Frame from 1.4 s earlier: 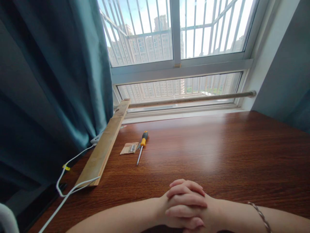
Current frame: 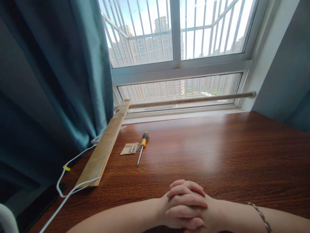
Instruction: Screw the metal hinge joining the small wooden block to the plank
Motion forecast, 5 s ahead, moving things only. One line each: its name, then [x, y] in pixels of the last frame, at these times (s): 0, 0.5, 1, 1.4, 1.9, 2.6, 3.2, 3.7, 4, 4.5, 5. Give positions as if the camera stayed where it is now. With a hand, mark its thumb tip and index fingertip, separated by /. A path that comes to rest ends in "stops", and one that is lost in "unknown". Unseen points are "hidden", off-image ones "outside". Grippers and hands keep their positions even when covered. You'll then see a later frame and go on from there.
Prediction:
left hand: [185, 190]/[175, 180] [189, 185]/[181, 179] [186, 191]/[177, 181] [184, 188]/[176, 180] [189, 189]/[183, 183] [185, 197]/[171, 184] [185, 194]/[173, 179] [186, 195]/[175, 181] [183, 194]/[174, 181] [186, 193]/[176, 182] [185, 189]/[177, 181]

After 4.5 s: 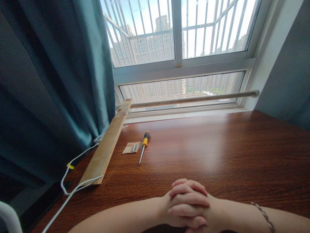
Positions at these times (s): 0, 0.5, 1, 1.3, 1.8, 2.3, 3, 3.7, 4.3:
left hand: [188, 192]/[178, 181] [187, 188]/[179, 180] [189, 186]/[179, 179] [192, 186]/[184, 181] [187, 188]/[178, 181] [191, 189]/[185, 182] [188, 185]/[178, 178] [192, 186]/[185, 180] [192, 183]/[181, 178]

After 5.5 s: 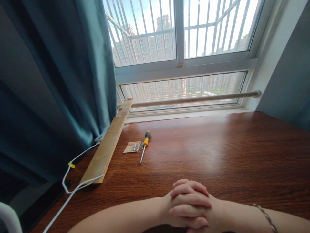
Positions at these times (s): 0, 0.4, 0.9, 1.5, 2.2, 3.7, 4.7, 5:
left hand: [188, 189]/[179, 180] [187, 181]/[180, 179] [189, 187]/[178, 178] [187, 183]/[181, 179] [187, 182]/[179, 178] [190, 187]/[178, 178] [190, 182]/[180, 177] [191, 183]/[183, 178]
right hand: outside/[169, 216] outside/[171, 217] outside/[169, 217] outside/[171, 217] [187, 228]/[171, 216] outside/[170, 215] [186, 224]/[172, 217] outside/[170, 216]

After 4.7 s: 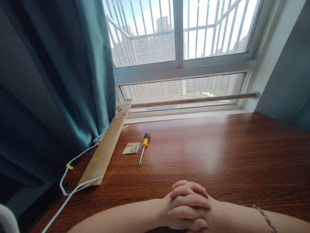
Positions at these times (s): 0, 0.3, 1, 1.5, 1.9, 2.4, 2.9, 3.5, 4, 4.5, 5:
yellow and black screwdriver: [144, 146] [144, 146] [144, 146] [144, 146] [144, 146] [144, 146] [144, 146] [144, 146] [144, 146] [145, 145] [162, 144]
left hand: [189, 184]/[179, 179] [190, 184]/[182, 179] [188, 184]/[178, 180] [188, 182]/[178, 180] [187, 188]/[178, 179] [186, 189]/[178, 182] [194, 198]/[195, 181] [195, 191]/[191, 163] [157, 146]/[153, 149] [142, 148]/[142, 148] [161, 149]/[158, 154]
right hand: [185, 226]/[171, 219] outside/[169, 219] [185, 232]/[169, 218] [185, 228]/[169, 219] outside/[169, 220] outside/[169, 218] outside/[169, 218] [193, 159]/[190, 153] [191, 157]/[187, 163] [190, 157]/[187, 165] [191, 157]/[186, 162]

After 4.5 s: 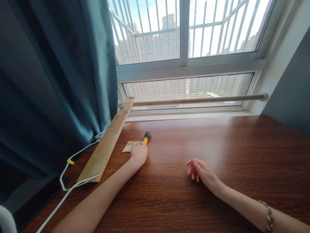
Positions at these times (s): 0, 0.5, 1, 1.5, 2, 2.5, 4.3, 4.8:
yellow and black screwdriver: [145, 144] [162, 145] [190, 176] [235, 146] [235, 149] stops
long wooden plank: [109, 139] [109, 139] [109, 139] [109, 139] [109, 139] [109, 139] [119, 132] [175, 138]
left hand: [143, 147]/[142, 146] [161, 149]/[158, 154] [191, 197]/[184, 200] [189, 197]/[181, 198] [186, 189]/[180, 193] [187, 198]/[181, 196] unknown
right hand: [191, 160]/[187, 167] [192, 159]/[187, 164] [188, 163]/[187, 164] [227, 140]/[231, 140] [226, 142]/[231, 141] [226, 144]/[230, 140] [114, 159]/[120, 163] [182, 159]/[184, 165]

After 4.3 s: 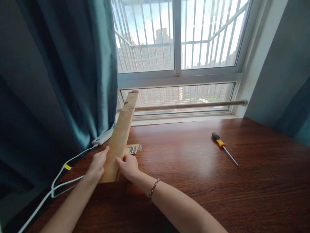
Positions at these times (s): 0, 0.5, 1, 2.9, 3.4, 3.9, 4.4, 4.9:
long wooden plank: [121, 135] [172, 136] [202, 141] stops
small wooden block with metal hinge: [132, 150] [132, 150] [132, 150] [130, 151] [132, 150] [155, 149] [168, 146] [170, 147]
bunch of small metal screws: [140, 148] [140, 148] [140, 148] [138, 149] [152, 147] [165, 146] [178, 144] [176, 145]
right hand: [115, 161]/[120, 165] [178, 155]/[180, 161] [212, 159]/[212, 165] [139, 148]/[144, 145] [148, 150]/[149, 145] [177, 146]/[177, 144] [179, 147]/[180, 146] [178, 148]/[180, 148]

